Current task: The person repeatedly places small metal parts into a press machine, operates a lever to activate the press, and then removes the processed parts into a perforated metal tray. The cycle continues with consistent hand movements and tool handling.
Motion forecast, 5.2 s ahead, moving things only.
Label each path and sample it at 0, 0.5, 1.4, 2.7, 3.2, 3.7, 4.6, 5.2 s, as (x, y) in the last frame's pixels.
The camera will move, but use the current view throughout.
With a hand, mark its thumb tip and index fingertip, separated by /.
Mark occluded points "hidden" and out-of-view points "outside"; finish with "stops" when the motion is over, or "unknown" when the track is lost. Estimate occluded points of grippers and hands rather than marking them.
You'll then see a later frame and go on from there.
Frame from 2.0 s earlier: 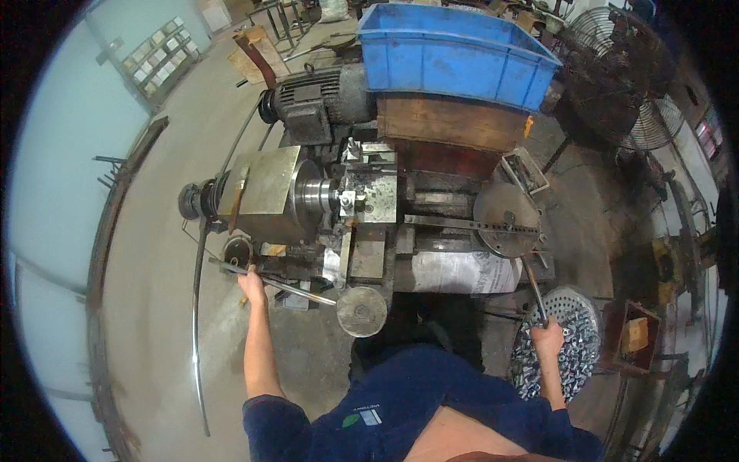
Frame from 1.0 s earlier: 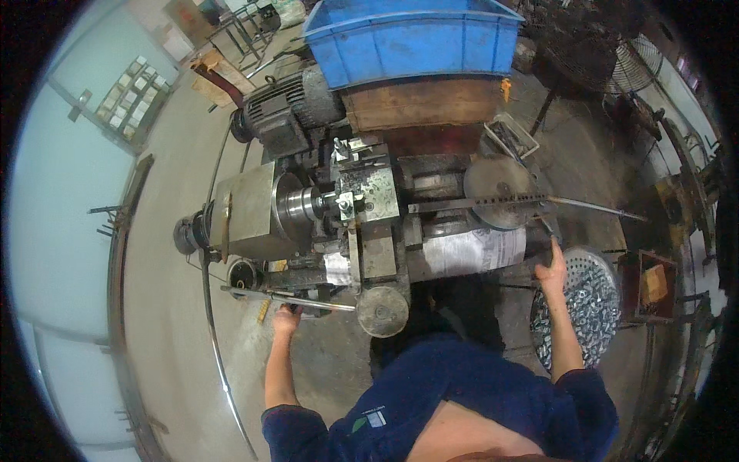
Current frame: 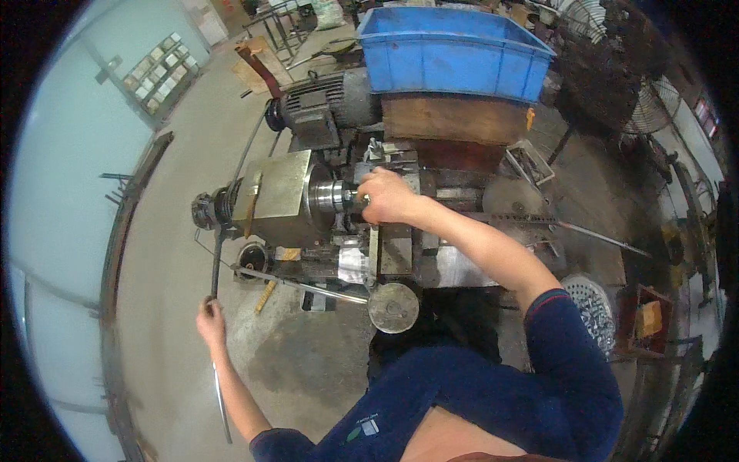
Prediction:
long curved steel clamping lever: (214, 323) (237, 323) (230, 282) (234, 279) (236, 281) (236, 283) (237, 314) (205, 326)
small cylindrical metal part: hidden hidden hidden hidden (548, 307) (550, 305) (354, 193) (356, 186)
left hand: (220, 303)/(216, 300) (250, 335)/(240, 338) (235, 320)/(236, 322) (237, 315)/(235, 315) (238, 317)/(238, 315) (240, 316)/(239, 316) (257, 353)/(246, 354) (208, 352)/(204, 351)
right hand: (375, 210)/(369, 197) (363, 212)/(362, 201) (580, 246)/(580, 234) (537, 324)/(540, 317) (544, 317)/(545, 300) (547, 312)/(549, 309) (365, 209)/(364, 201) (353, 200)/(359, 194)

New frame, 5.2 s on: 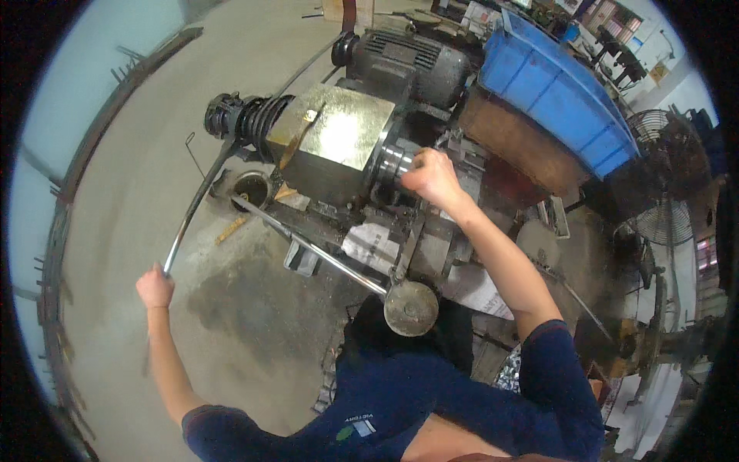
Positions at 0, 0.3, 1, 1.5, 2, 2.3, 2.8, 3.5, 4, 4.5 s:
straight steel feed lever on large disc: (583, 305) (583, 305) (587, 314) (559, 340) (529, 369) (548, 347) (587, 313) stops
chrome cross-slide lever with round hub: (312, 247) (312, 247) (312, 247) (294, 245) (300, 242) (304, 243) stops
long curved steel clamping lever: (176, 248) (172, 235) (191, 255) (191, 255) (191, 255) (191, 255) (191, 255) (191, 255) (191, 255) (221, 246)
steel tool carriage block: (460, 182) (460, 182) (427, 188) (435, 190) (444, 191) (447, 192) (456, 189) stops
small cylindrical metal part: (415, 163) (414, 168) (409, 172) (409, 172) (409, 172) (409, 172) (409, 172) (409, 172) (400, 166) (403, 167)
left hand: (165, 275)/(161, 273) (164, 258)/(158, 254) (277, 245)/(272, 238) (265, 206)/(261, 210) (269, 210)/(267, 210) (274, 210)/(270, 211) (270, 238)/(260, 237) (293, 256)/(282, 250) (183, 232)/(180, 223) (223, 277)/(209, 274)
right hand: (413, 177)/(419, 173) (428, 190)/(426, 181) (572, 305)/(578, 294) (554, 339)/(561, 334) (522, 362)/(531, 358) (545, 348)/(555, 339) (535, 319)/(557, 303) (543, 313)/(548, 300) (414, 192)/(411, 177) (416, 192)/(418, 182)

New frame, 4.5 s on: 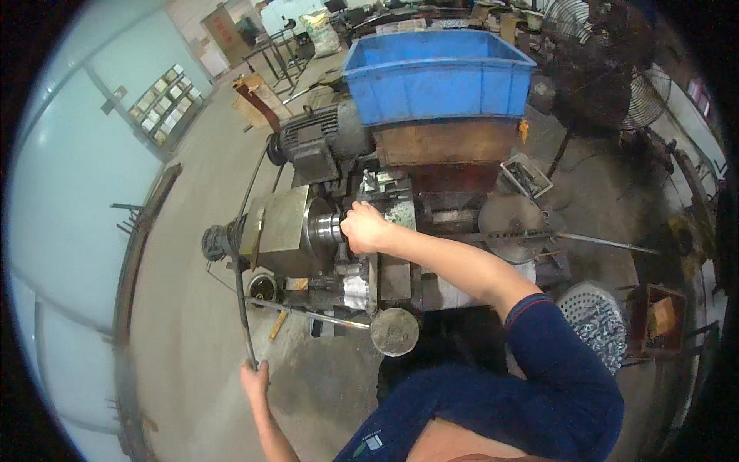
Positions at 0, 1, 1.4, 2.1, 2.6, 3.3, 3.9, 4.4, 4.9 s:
long curved steel clamping lever: (248, 341) (240, 307) (232, 308) (261, 317) (261, 317) (251, 354) (215, 338) (225, 355) (225, 355)
small cylindrical metal part: hidden hidden (563, 318) (432, 292) (412, 301) (349, 224) (358, 219) (354, 227) (354, 227)
left hand: (263, 363)/(253, 365) (248, 345)/(250, 341) (245, 343)/(246, 338) (348, 278)/(355, 277) (405, 305)/(400, 306) (269, 383)/(261, 387) (210, 367)/(207, 366) (323, 334)/(317, 328) (286, 325)/(281, 323)
right hand: (361, 241)/(361, 231) (576, 306)/(574, 292) (563, 330)/(565, 326) (457, 322)/(448, 309) (421, 328)/(415, 315) (353, 234)/(354, 227) (350, 225)/(356, 221) (514, 233)/(511, 223) (599, 248)/(604, 236)

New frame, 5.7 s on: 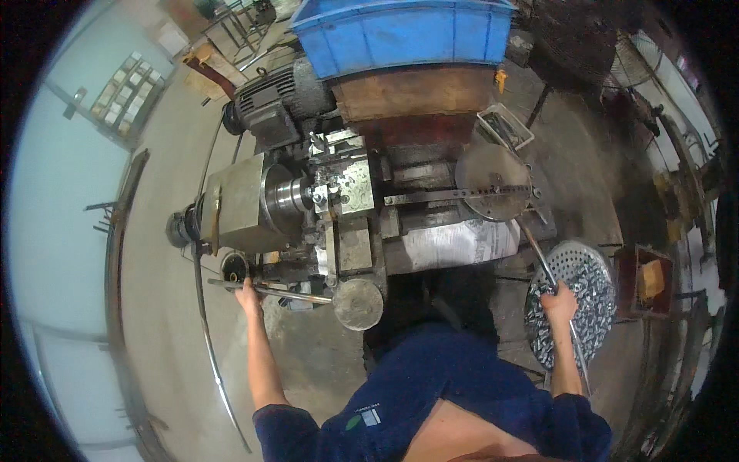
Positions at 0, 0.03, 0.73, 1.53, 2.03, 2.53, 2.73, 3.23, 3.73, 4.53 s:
straight steel feed lever on large disc: (557, 295) (558, 294) (593, 205) stops
long curved steel clamping lever: (208, 337) (208, 337) (208, 337) (208, 337) (208, 337) (225, 325) (222, 314) (206, 288) (201, 283) (225, 321)
small cylindrical metal part: (314, 192) (314, 192) (314, 192) (314, 192) (307, 190) (319, 146) (331, 11) hidden hidden hidden
small cylindrical metal part: hidden hidden hidden hidden hidden hidden hidden hidden (543, 287) (534, 238)
left hand: (248, 278)/(249, 276) (248, 278)/(250, 277) (249, 290)/(256, 291) (297, 308)/(289, 309) (198, 339)/(191, 338) (239, 339)/(230, 340) (237, 330)/(232, 330) (230, 330)/(227, 321) (221, 320)/(223, 317) (233, 324)/(234, 322)
right hand: (547, 295)/(559, 284) (547, 295)/(559, 283) (546, 226)/(560, 197) (519, 235)/(518, 218) (316, 208)/(310, 195) (322, 184)/(320, 173) (327, 78)/(310, 32) (502, 202)/(498, 184) (544, 298)/(547, 292) (535, 255)/(528, 246)

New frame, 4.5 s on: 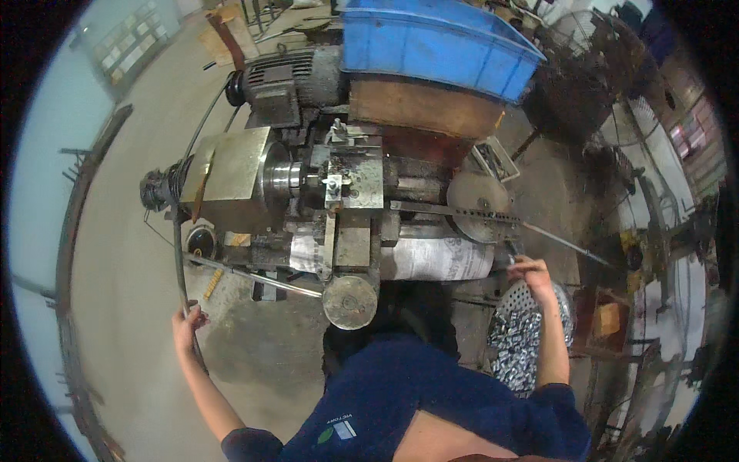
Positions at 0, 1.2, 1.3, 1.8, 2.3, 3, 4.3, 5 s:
straight steel feed lever on large disc: (568, 244) (568, 244) (568, 244) (568, 244) (568, 243) (569, 265) (568, 246) (569, 262)
long curved steel clamping lever: (185, 300) (178, 302) (162, 302) (160, 294) (157, 311) stops
small cylindrical metal part: (514, 263) (310, 172) (308, 173) (313, 177) stops
left hand: (196, 305)/(196, 302) (182, 341)/(174, 338) (164, 339)/(159, 336) (158, 335)/(156, 332) (181, 296)/(173, 292) (222, 282)/(219, 280) (220, 254)/(222, 260) (272, 284)/(262, 287)
right hand: (515, 278)/(508, 270) (307, 179)/(316, 175) (305, 179)/(314, 174) (438, 172)/(435, 164) (542, 235)/(546, 223) (547, 258)/(553, 252) (549, 243)/(556, 232) (476, 294)/(478, 281)

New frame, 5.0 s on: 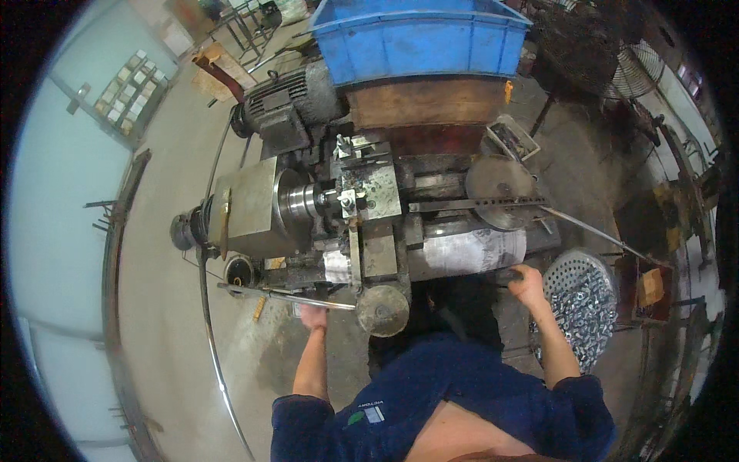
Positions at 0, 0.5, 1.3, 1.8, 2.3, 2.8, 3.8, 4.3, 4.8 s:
long curved steel clamping lever: (211, 344) (211, 344) (209, 336) (229, 325) (225, 309) (213, 301) (210, 297) (214, 301) (232, 326)
small cylindrical metal part: hidden hidden hidden hidden hidden hidden (548, 292) (554, 287) (411, 199)
left hand: (315, 299)/(305, 304) (306, 315)/(296, 310) (220, 346)/(216, 354) (247, 347)/(242, 350) (245, 336)/(244, 331) (235, 339)/(233, 333) (229, 334)/(229, 330) (234, 337)/(234, 337) (248, 343)/(244, 344)
right hand: (513, 281)/(514, 267) (480, 229)/(474, 210) (326, 215)/(325, 203) (337, 211)/(336, 200) (427, 22)/outside (583, 223)/(585, 197) (546, 301)/(547, 292) (551, 293)/(554, 285) (438, 224)/(418, 210)

